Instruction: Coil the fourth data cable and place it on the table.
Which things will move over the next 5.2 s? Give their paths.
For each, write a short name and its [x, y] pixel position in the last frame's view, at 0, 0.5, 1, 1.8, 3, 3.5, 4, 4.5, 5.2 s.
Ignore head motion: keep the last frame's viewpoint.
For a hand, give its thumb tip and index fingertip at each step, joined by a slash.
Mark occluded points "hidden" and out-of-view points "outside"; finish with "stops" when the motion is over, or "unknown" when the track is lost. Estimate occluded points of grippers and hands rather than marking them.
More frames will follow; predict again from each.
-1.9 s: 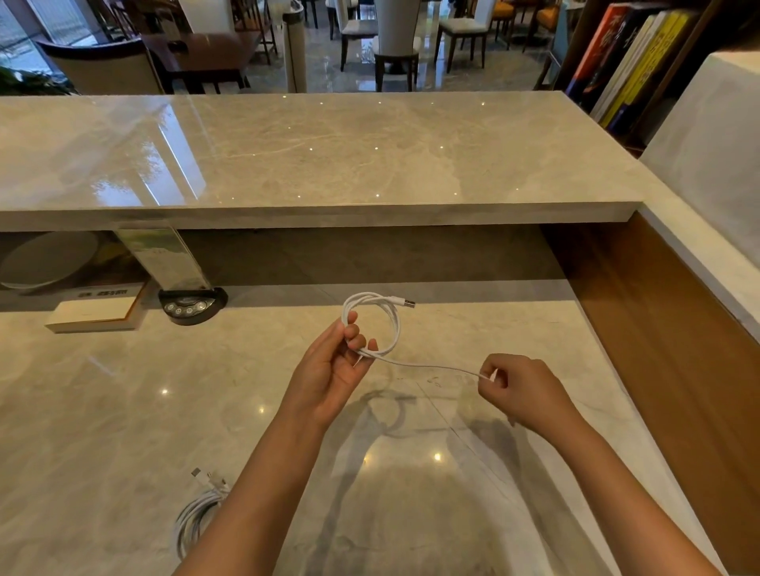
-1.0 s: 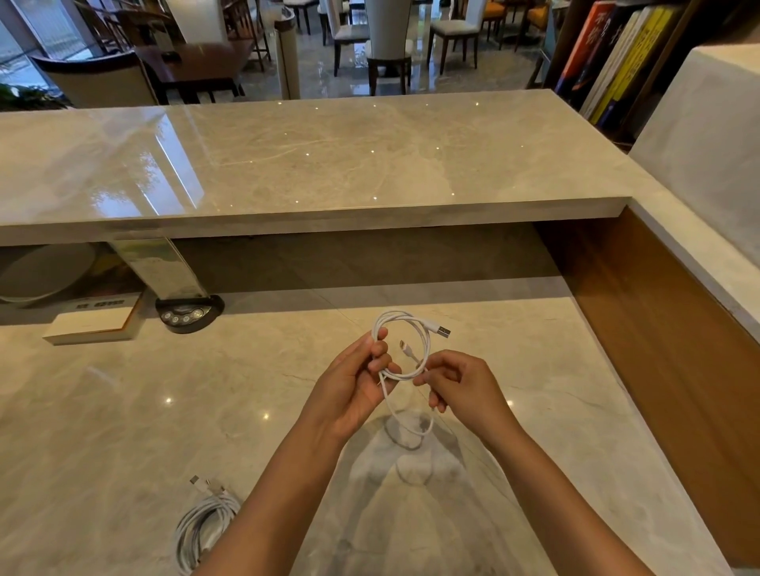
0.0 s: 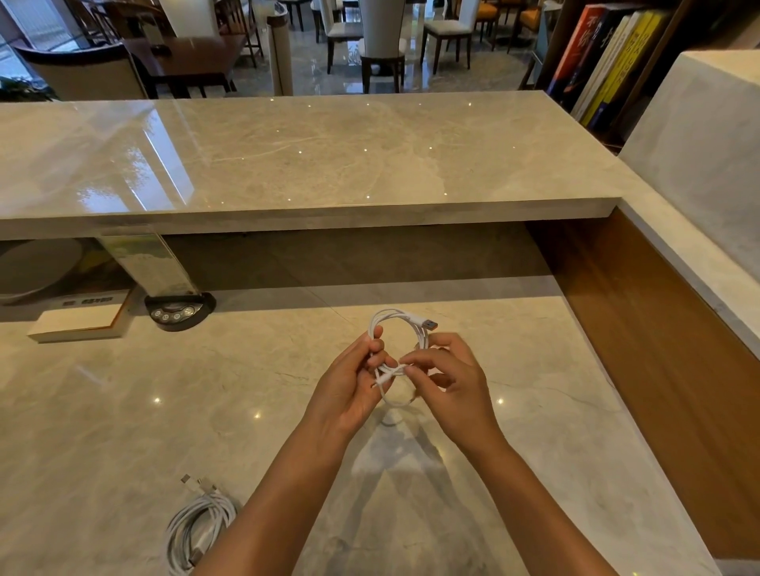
white data cable: [399, 344] [404, 353] [423, 371] [413, 343] [416, 375] [414, 365] [412, 368] [417, 377] [421, 383]
left hand: [377, 337]/[387, 329] [381, 346]/[392, 338] [399, 346]/[417, 349] [383, 335]/[404, 331] [395, 346]/[409, 364] [387, 340]/[395, 318] [391, 340]/[393, 336] [384, 348]/[389, 349] [405, 389]/[401, 354]
right hand: [405, 367]/[401, 359] [530, 319]/[533, 308] [443, 343]/[415, 324] [421, 321]/[411, 317] [445, 351]/[428, 360] [421, 343]/[402, 346] [416, 344]/[399, 341] [428, 356]/[413, 356] [430, 363]/[421, 365]

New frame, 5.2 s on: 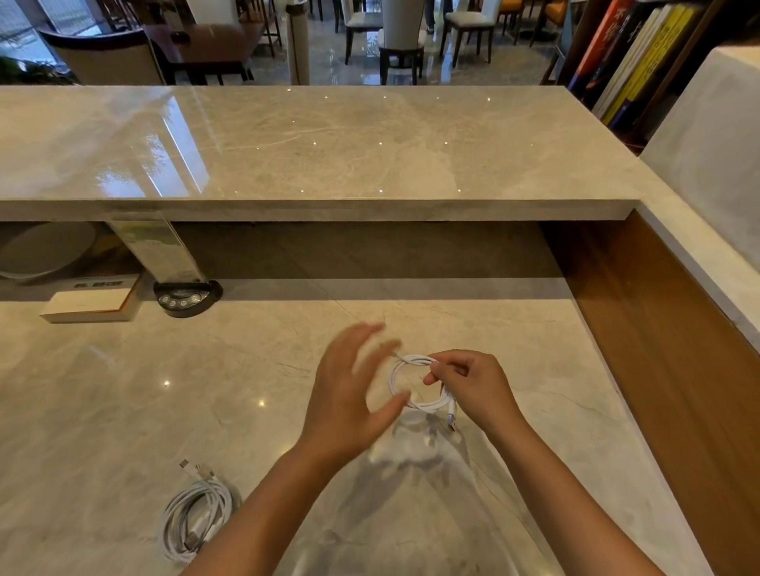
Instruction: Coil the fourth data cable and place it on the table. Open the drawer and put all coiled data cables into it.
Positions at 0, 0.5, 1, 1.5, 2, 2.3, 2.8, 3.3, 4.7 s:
white data cable: [420, 382] [366, 399] [249, 483] [174, 525] [175, 533] [181, 521] hidden hidden hidden
left hand: [404, 388]/[402, 352] [355, 428]/[359, 410] [242, 520]/[246, 498] [160, 558]/[173, 532] [167, 569]/[189, 529] [184, 553]/[196, 538] [347, 528]/[334, 481] [352, 540]/[336, 486] [348, 541]/[333, 487]
right hand: [432, 362]/[421, 364] [392, 387]/[370, 362] [297, 481]/[276, 475] [232, 522]/[209, 516] [237, 543]/[216, 517] [259, 533]/[254, 512] [404, 555]/[416, 530] outside outside

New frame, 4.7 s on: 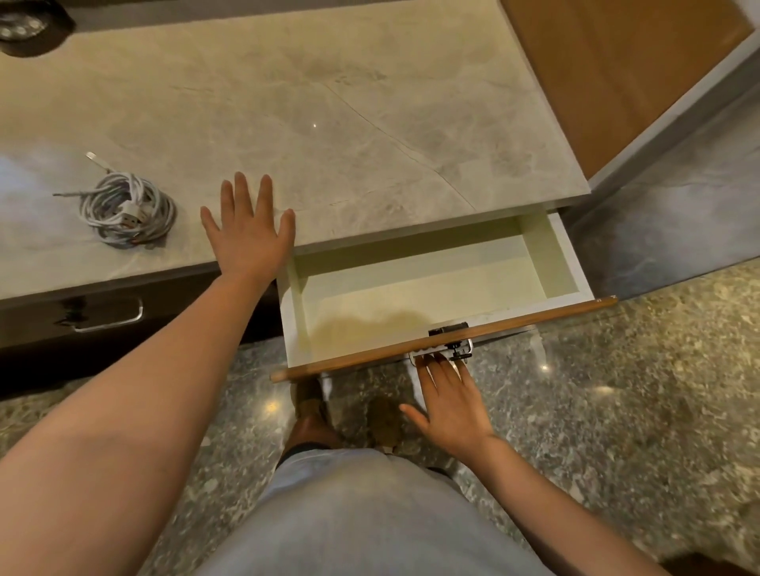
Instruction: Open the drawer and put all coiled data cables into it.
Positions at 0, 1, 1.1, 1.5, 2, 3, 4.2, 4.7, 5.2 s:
bundle of coiled white cables: [126, 209] [126, 209] [126, 209] [125, 213] [134, 215] [303, 126] [336, 286] [335, 308] [334, 317]
wood-front drawer with metal handle: [445, 337] [461, 338] stops
right hand: [402, 392]/[427, 380] [246, 126]/[237, 121] [215, 135]/[195, 123] [188, 213]/[126, 209] [171, 212]/[147, 213] [333, 165]/[314, 146] [336, 307]/[340, 298] [349, 341]/[337, 323] [338, 346]/[330, 320]

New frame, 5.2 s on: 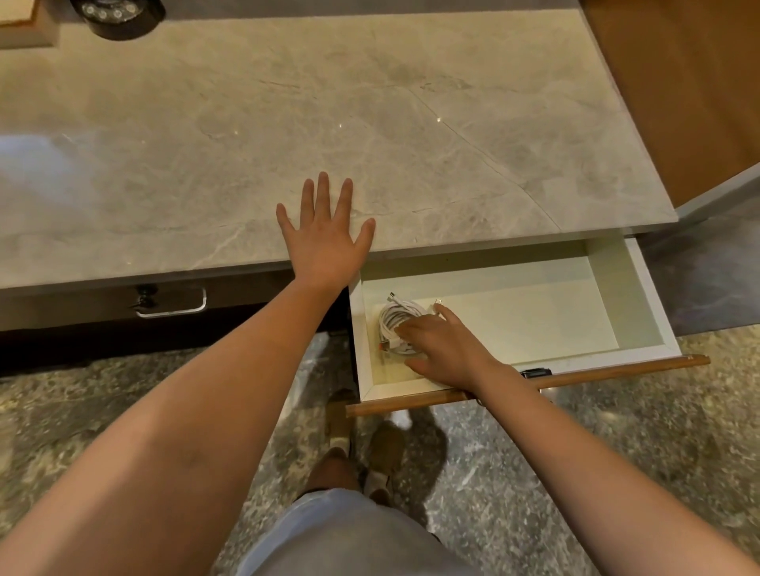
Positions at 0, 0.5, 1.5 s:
wood-front drawer with metal handle: [528, 368] [528, 368] [505, 275]
right hand: [405, 355]/[394, 327] [472, 451]/[468, 402] [430, 315]/[436, 285]

